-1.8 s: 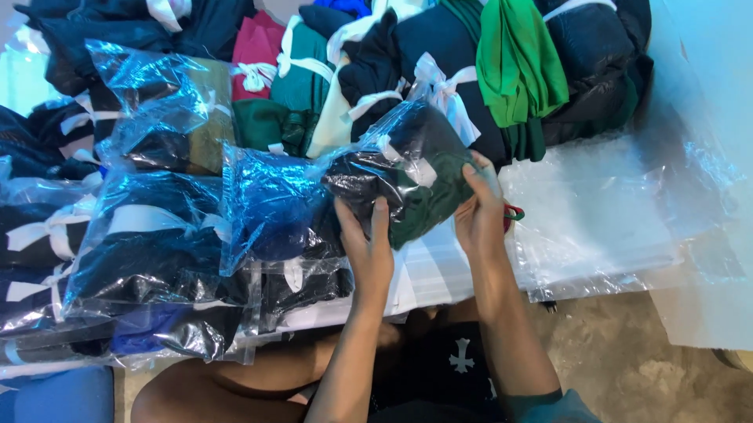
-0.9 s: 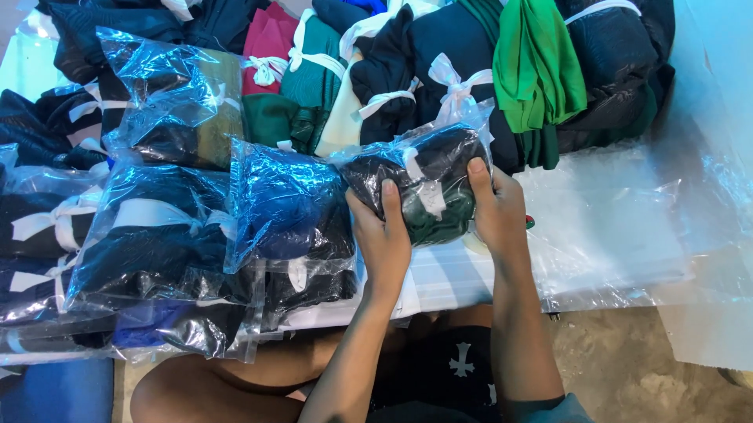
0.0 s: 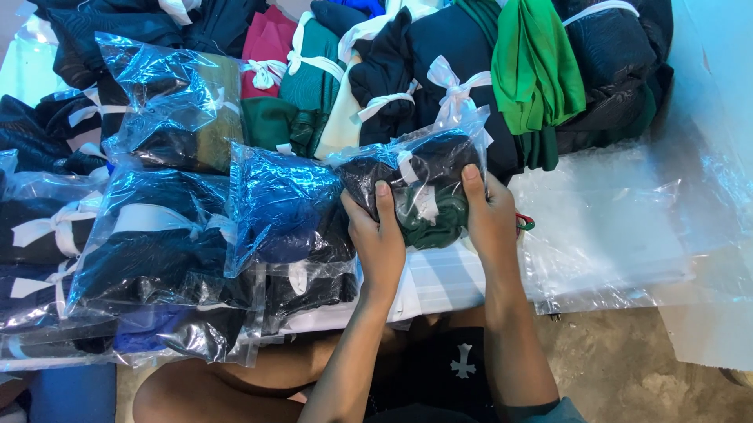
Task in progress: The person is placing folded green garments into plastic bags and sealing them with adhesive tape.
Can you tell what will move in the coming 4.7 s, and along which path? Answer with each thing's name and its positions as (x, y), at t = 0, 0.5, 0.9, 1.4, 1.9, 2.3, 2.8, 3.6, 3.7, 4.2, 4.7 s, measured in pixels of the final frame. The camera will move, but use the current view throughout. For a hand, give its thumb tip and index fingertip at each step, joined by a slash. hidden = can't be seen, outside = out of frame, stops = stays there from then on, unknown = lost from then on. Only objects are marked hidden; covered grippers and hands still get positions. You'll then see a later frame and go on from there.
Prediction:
bagged green and black garment bundle: (413, 188) (378, 159) (260, 141) (180, 147) (196, 170) (207, 183) (202, 177) (143, 167) stops
empty clear plastic bag: hidden hidden hidden hidden hidden hidden hidden hidden hidden (650, 207) (633, 212)
left hand: (379, 181)/(364, 178) (308, 170)/(283, 152) (87, 156)/(89, 144) outside (112, 138)/(70, 103) (156, 154)/(101, 116) (162, 154)/(111, 115) (409, 242)/(418, 208) (412, 245)/(418, 211) (462, 202)/(471, 183) (556, 217)/(555, 186)
right hand: (461, 159)/(455, 175) (424, 116)/(439, 101) (236, 107)/(257, 74) (114, 118)/(154, 46) (151, 147)/(180, 105) (124, 147)/(126, 109) (131, 144)/(134, 102) (414, 217)/(408, 201) (414, 225)/(409, 210) (479, 217)/(484, 180) (562, 220)/(599, 194)

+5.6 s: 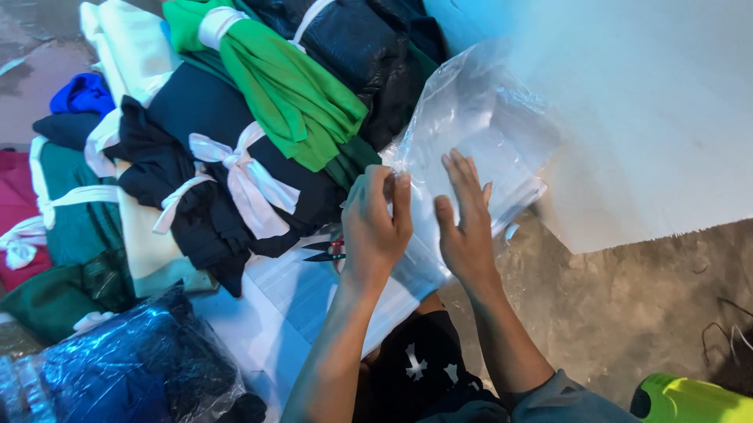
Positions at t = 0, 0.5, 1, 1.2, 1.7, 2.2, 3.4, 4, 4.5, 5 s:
empty clear plastic bag: (465, 135) (280, 183) (199, 319) (208, 310) (196, 310) (189, 315) (189, 385) (271, 270) (262, 303) (228, 335)
left hand: (406, 174)/(400, 189) (260, 278)/(233, 271) (259, 357)/(199, 346) (296, 340)/(270, 319) (291, 325)/(267, 303) (281, 318)/(270, 297) (273, 332)/(284, 315) (310, 312)/(305, 318) (255, 325)/(239, 308) (248, 341)/(196, 333)
right hand: (436, 194)/(442, 155) (376, 212)/(391, 163) (303, 296)/(285, 241) (291, 305)/(271, 264) (282, 309)/(263, 293) (298, 313)/(269, 296) (297, 340)/(293, 260) (316, 278)/(298, 274) (303, 303)/(301, 276) (298, 315)/(294, 283)

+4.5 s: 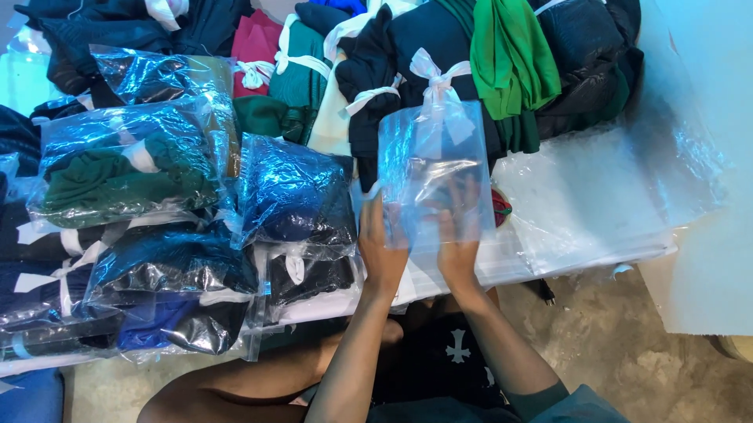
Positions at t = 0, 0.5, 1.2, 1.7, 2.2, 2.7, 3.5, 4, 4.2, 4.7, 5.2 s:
empty clear plastic bag: (434, 174) (399, 183) (429, 155) (430, 161) (432, 160) (361, 133) (393, 128) (393, 135) (394, 136) (393, 127) (383, 137)
left hand: (393, 204)/(389, 185) (388, 209)/(356, 181) (407, 213)/(400, 209) (389, 201)/(377, 178) (393, 203)/(402, 192) (396, 207)/(364, 179) (398, 205)/(392, 187) (385, 200)/(396, 228) (373, 204)/(396, 235) (409, 212)/(391, 181) (398, 214)/(402, 192)
right hand: (439, 206)/(447, 186) (424, 217)/(433, 192) (416, 226)/(444, 186) (421, 221)/(432, 187) (404, 227)/(443, 178) (442, 211)/(460, 177) (446, 206)/(438, 206) (438, 212)/(425, 233) (428, 220)/(415, 235) (421, 207)/(415, 219) (413, 208)/(418, 210)

